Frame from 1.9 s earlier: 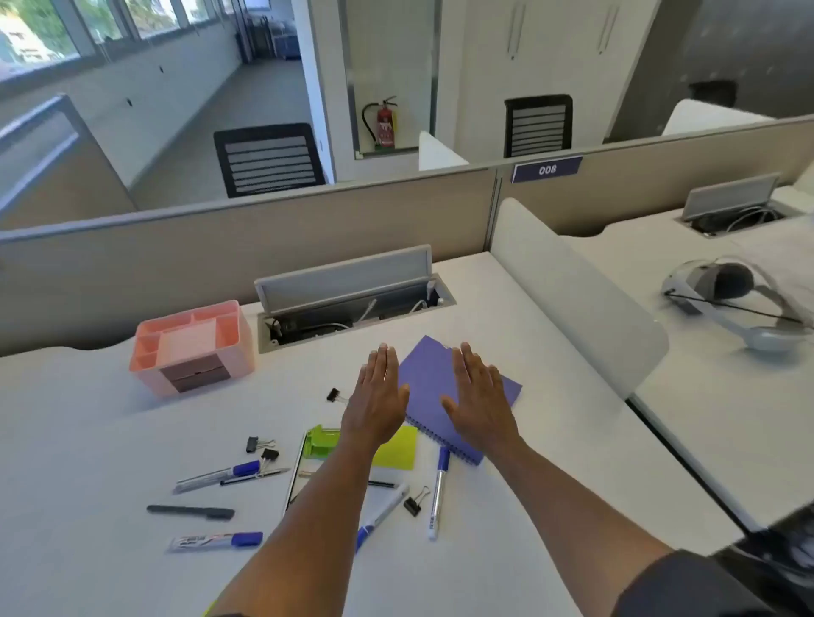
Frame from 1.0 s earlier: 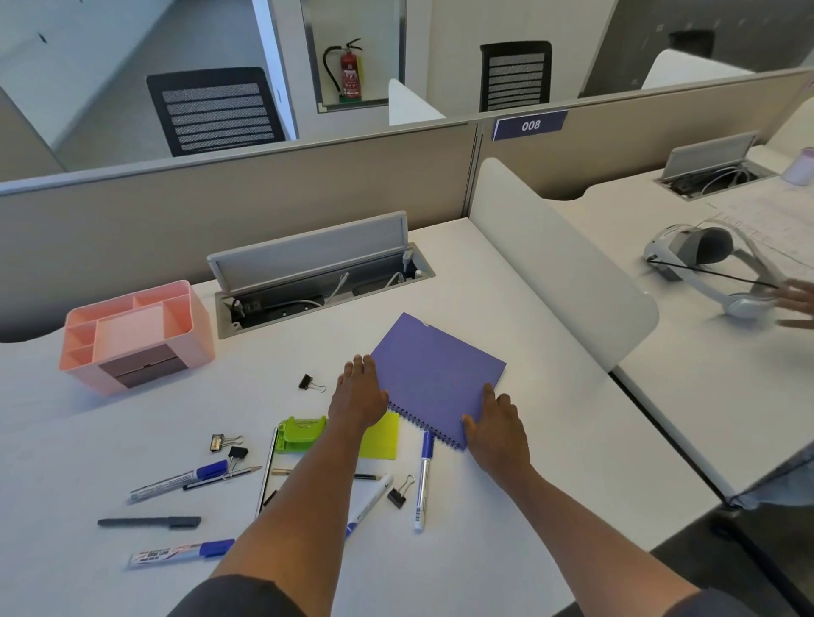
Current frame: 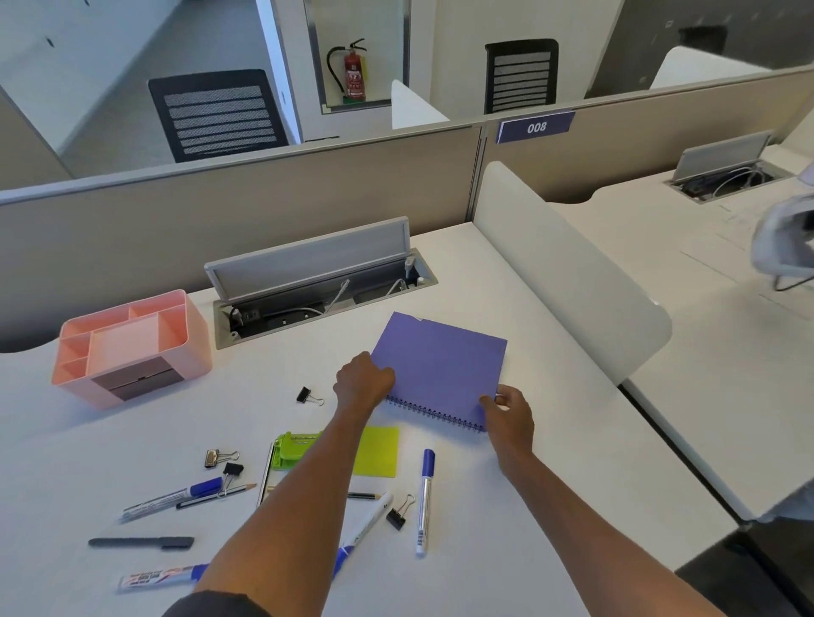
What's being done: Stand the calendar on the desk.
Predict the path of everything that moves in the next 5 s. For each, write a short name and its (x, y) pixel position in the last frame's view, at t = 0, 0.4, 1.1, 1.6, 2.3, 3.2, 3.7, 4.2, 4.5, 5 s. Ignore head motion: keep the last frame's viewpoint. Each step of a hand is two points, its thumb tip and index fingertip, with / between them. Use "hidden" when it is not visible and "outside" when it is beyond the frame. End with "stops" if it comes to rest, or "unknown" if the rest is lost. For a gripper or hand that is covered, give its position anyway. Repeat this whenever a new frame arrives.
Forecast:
purple spiral desk calendar: (439, 369) (445, 322) (441, 290) (438, 289) (440, 295) (441, 300) (439, 300) (438, 299) (438, 298) (440, 288)
left hand: (386, 372)/(376, 375) (383, 320)/(378, 319) (380, 272)/(391, 284) (362, 277)/(380, 286) (380, 330)/(390, 339) (377, 345)/(391, 328) (380, 346)/(389, 328) (381, 349)/(386, 320) (377, 354)/(378, 319) (347, 377)/(352, 357)
right hand: (486, 395)/(492, 390) (495, 330)/(494, 348) (497, 260)/(507, 284) (485, 254)/(484, 281) (473, 298)/(473, 294) (474, 311)/(475, 300) (475, 303)/(477, 303) (482, 293)/(484, 299) (488, 292)/(493, 299) (492, 327)/(500, 330)

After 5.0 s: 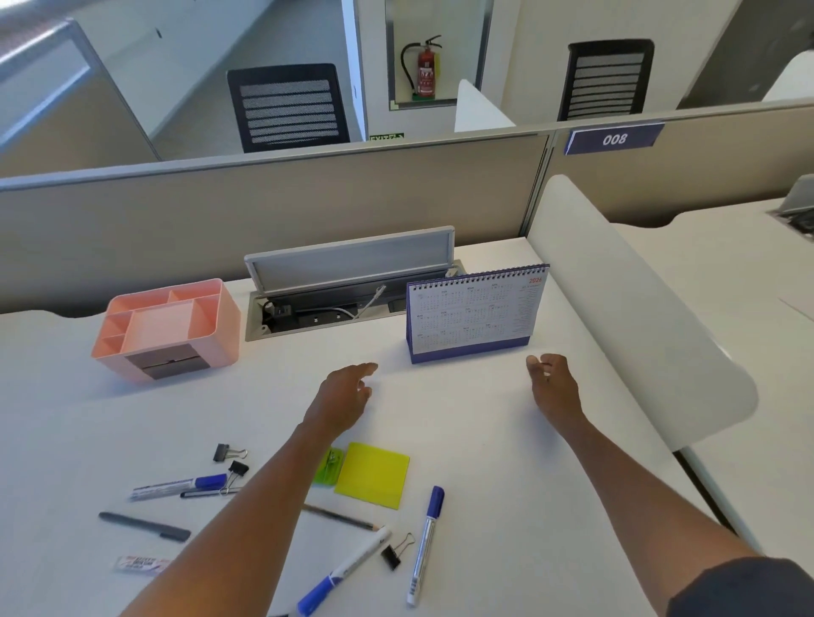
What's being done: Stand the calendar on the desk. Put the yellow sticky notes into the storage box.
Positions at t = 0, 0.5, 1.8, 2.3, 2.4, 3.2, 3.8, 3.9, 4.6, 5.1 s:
yellow sticky note pad: (373, 475) (373, 475) (397, 449) (356, 404) (342, 399) (197, 310) (169, 266) (170, 271) (188, 289) (193, 288)
left hand: (364, 392)/(373, 371) (367, 479)/(374, 430) (374, 435)/(375, 431) (336, 408)/(323, 401) (319, 403)/(308, 393) (166, 370)/(135, 334) (191, 379)/(172, 334) (192, 379)/(172, 333) (194, 377)/(174, 334) (194, 372)/(173, 332)
right hand: (530, 361)/(540, 364) (453, 425)/(468, 410) (423, 437)/(432, 428) (375, 397)/(375, 389) (359, 389)/(357, 376) (227, 294)/(218, 284) (191, 251)/(184, 247) (191, 256)/(185, 252) (211, 278)/(208, 277) (204, 280)/(213, 266)

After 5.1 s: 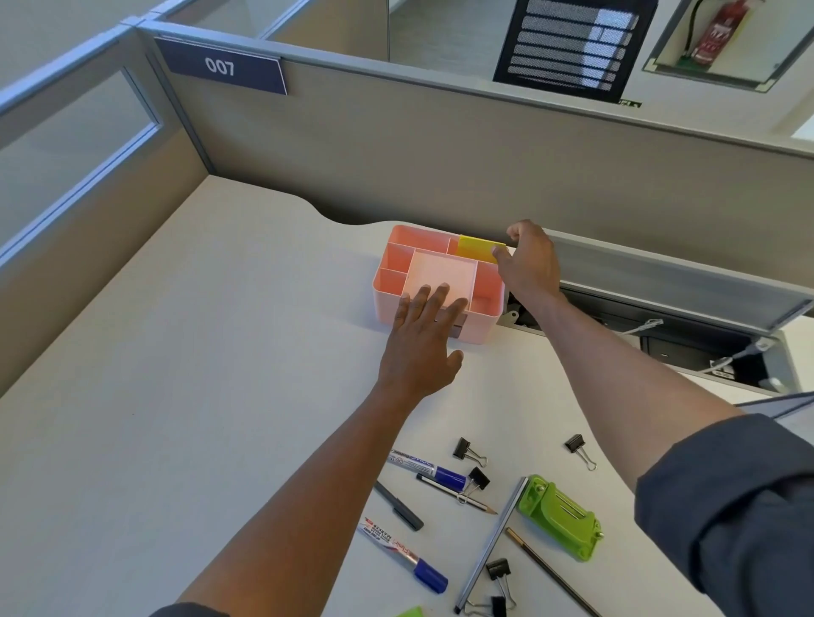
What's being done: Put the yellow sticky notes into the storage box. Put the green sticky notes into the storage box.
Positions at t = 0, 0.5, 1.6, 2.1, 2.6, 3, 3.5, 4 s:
green sticky note pad with writing: (412, 612) (412, 612) (412, 612) (412, 612) (398, 609) outside (408, 506) (439, 399)
left hand: (465, 351)/(461, 298) (463, 368)/(458, 309) (399, 609)/(393, 560) outside outside outside (394, 553)/(378, 549) (412, 420)/(408, 415)
right hand: (497, 246)/(510, 231) (515, 294)/(524, 271) outside/(447, 578) outside outside outside (452, 571)/(454, 524) (488, 435)/(490, 406)

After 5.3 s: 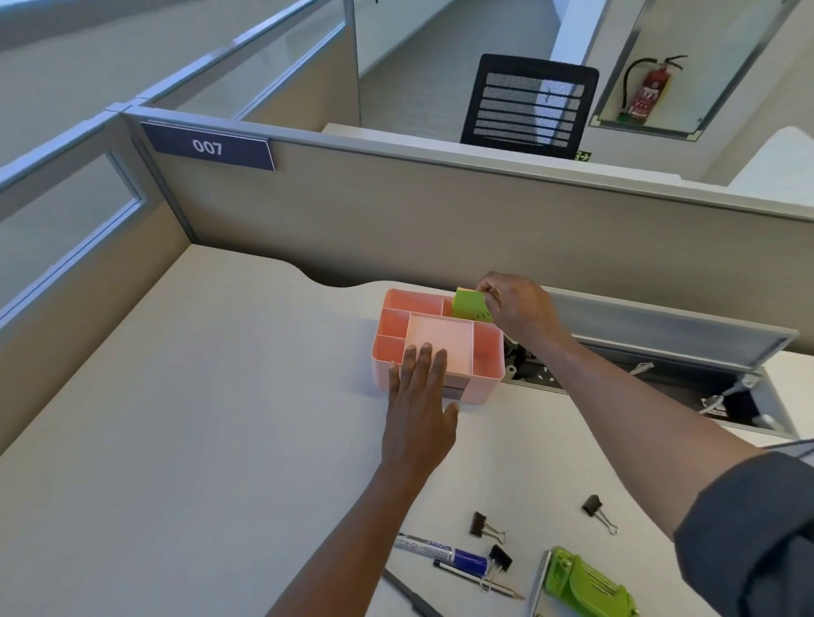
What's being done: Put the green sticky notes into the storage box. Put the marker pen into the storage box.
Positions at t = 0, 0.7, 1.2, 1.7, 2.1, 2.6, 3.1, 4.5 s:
white marker with blue cap: outside outside outside outside outside outside outside (629, 611)
left hand: (459, 402)/(442, 349) (460, 407)/(448, 352) (478, 438)/(466, 379) (533, 574)/(539, 522) outside outside outside outside
right hand: (492, 297)/(485, 296) (488, 306)/(487, 290) (526, 333)/(525, 311) (592, 496)/(587, 461) outside/(684, 602) outside outside (659, 585)/(671, 574)

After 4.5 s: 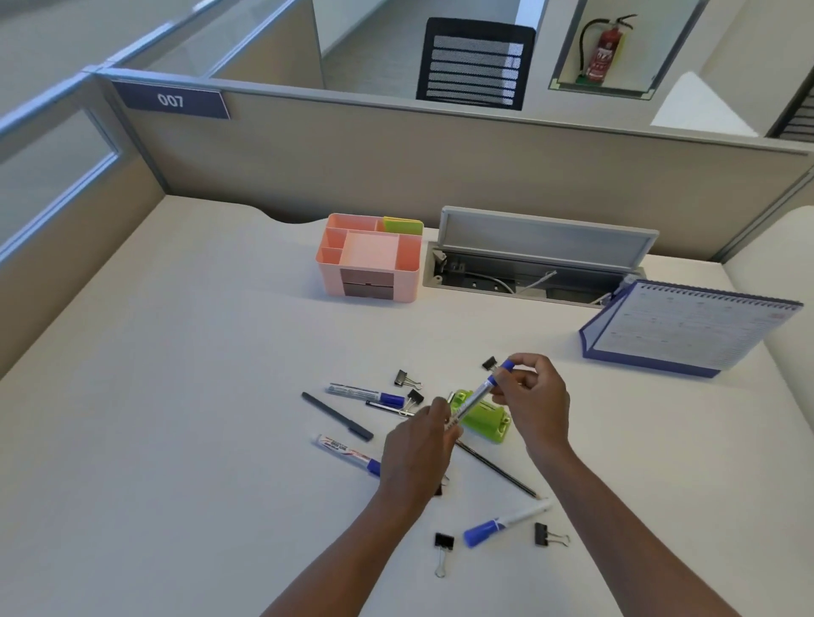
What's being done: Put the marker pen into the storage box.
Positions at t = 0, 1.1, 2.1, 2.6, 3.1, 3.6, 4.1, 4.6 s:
white marker with blue cap: (481, 391) (374, 199) (373, 215) stops
white marker with blue cap: (507, 522) (507, 522) (507, 522) (507, 522) (507, 522) (507, 522) (512, 504) (489, 408)
left hand: (462, 422)/(447, 418) (374, 290)/(362, 256) (376, 299)/(359, 254) (404, 378)/(407, 347) (457, 472)/(469, 463) (501, 539)/(491, 513) (506, 523)/(499, 508) (472, 427)/(474, 416)
right hand: (501, 373)/(508, 365) (375, 182)/(381, 176) (408, 202)/(408, 191) (461, 316)/(459, 296) (514, 449)/(500, 428) (547, 501)/(532, 487) (529, 517)/(519, 495) (494, 430)/(495, 419)

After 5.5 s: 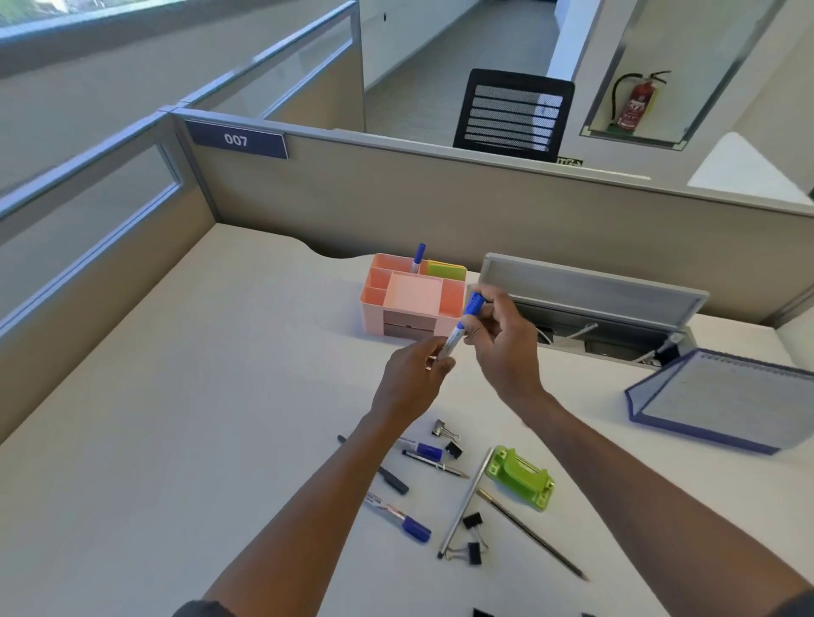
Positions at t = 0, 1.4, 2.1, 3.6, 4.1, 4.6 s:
white marker with blue cap: (458, 329) (415, 257) stops
white marker with blue cap and red label: (397, 516) (397, 516) (397, 516) (397, 516) (402, 489) (401, 402)
left hand: (445, 351)/(444, 340) (408, 335)/(398, 293) (418, 366)/(412, 325) (362, 540)/(385, 519) (365, 520)/(391, 498) (374, 413)/(382, 396)
right hand: (469, 312)/(473, 284) (420, 259)/(419, 250) (456, 300)/(459, 287) (438, 546)/(428, 514) (423, 519)/(417, 491) (423, 400)/(423, 382)

